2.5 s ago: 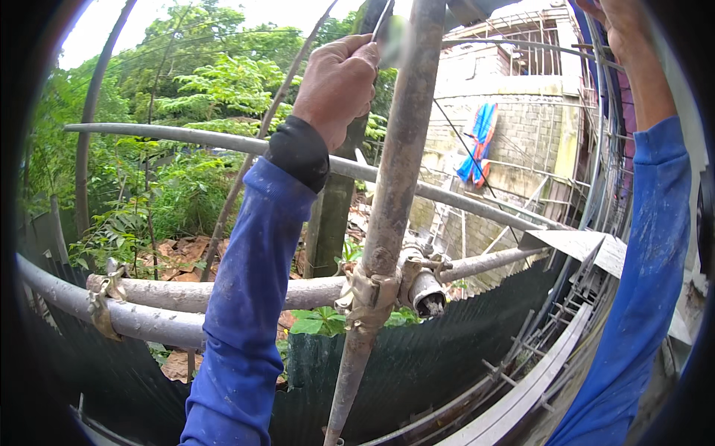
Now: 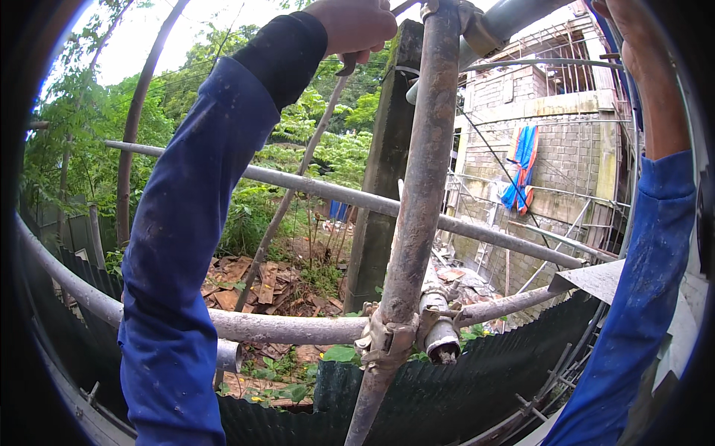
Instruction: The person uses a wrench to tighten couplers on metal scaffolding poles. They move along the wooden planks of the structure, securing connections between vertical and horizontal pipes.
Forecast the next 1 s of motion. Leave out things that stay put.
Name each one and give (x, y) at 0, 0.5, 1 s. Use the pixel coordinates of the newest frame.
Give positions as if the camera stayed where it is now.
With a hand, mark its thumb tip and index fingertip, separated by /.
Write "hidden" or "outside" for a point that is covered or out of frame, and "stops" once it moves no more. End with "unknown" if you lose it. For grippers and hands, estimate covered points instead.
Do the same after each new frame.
metal combination wrench: (394, 12) (382, 15) (375, 17)
left hand: (383, 25)/(380, 44) (415, 36)/(405, 36) (398, 26)/(391, 32)

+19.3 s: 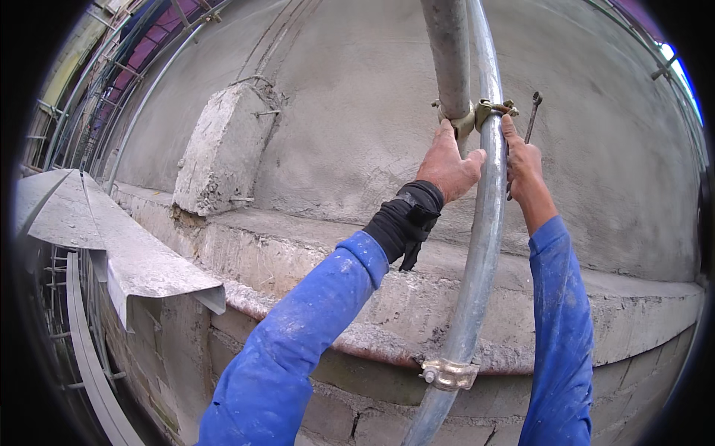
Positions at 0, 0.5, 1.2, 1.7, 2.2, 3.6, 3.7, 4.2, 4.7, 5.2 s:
metal combination wrench: (526, 140) (516, 135) (610, 141) (624, 173) hidden (525, 123) (527, 133) (530, 146) (508, 138) (507, 132)
left hand: (479, 155)/(448, 119) (491, 217)/(461, 175) (442, 258)/(401, 226) (444, 259)/(410, 233) (480, 224)/(444, 205) (511, 169)/(475, 123) (509, 171)/(471, 124) stops
right hand: (506, 115)/(503, 147) (498, 123)/(496, 147) (612, 140)/(599, 146) (626, 171)/(614, 181) (550, 146)/(549, 146) (505, 109)/(507, 126) (511, 122)/(510, 143) (525, 150)/(525, 142) (496, 150)/(508, 129) (496, 152)/(512, 127)

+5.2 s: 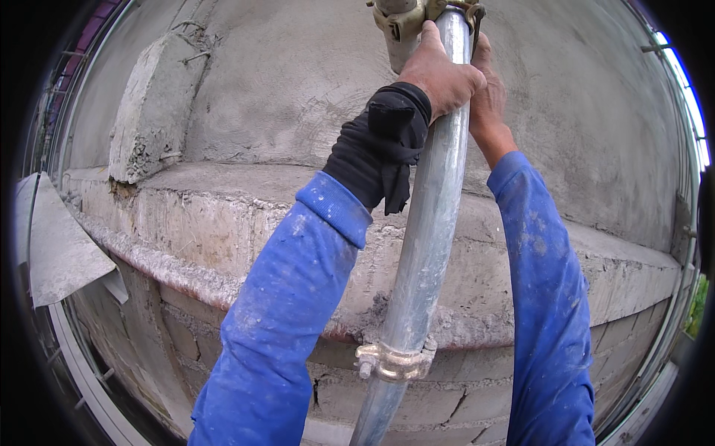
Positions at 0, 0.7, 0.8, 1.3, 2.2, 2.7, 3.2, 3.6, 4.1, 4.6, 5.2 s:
metal combination wrench: (474, 48) (551, 45) (552, 14) (482, 59) (480, 52) (563, 28) (477, 56) (475, 37) (526, 11) (496, 60) (483, 36)
left hand: (472, 87)/(422, 30) (471, 89)/(417, 35) (472, 88)/(421, 34) (476, 88)/(424, 33) (477, 78)/(428, 29) (470, 90)/(419, 36) (473, 85)/(423, 33) (482, 83)/(428, 32) (475, 85)/(422, 31) (471, 89)/(421, 33) (485, 76)/(432, 27)
right hand: (459, 71)/(480, 42) (544, 5)/outside (536, 26)/(528, 14) (454, 69)/(473, 51) (464, 79)/(478, 56) (538, 38)/(532, 35) (454, 68)/(469, 60) (448, 66)/(472, 58) (536, 9)/(525, 14) (472, 76)/(485, 60) (447, 57)/(466, 44)

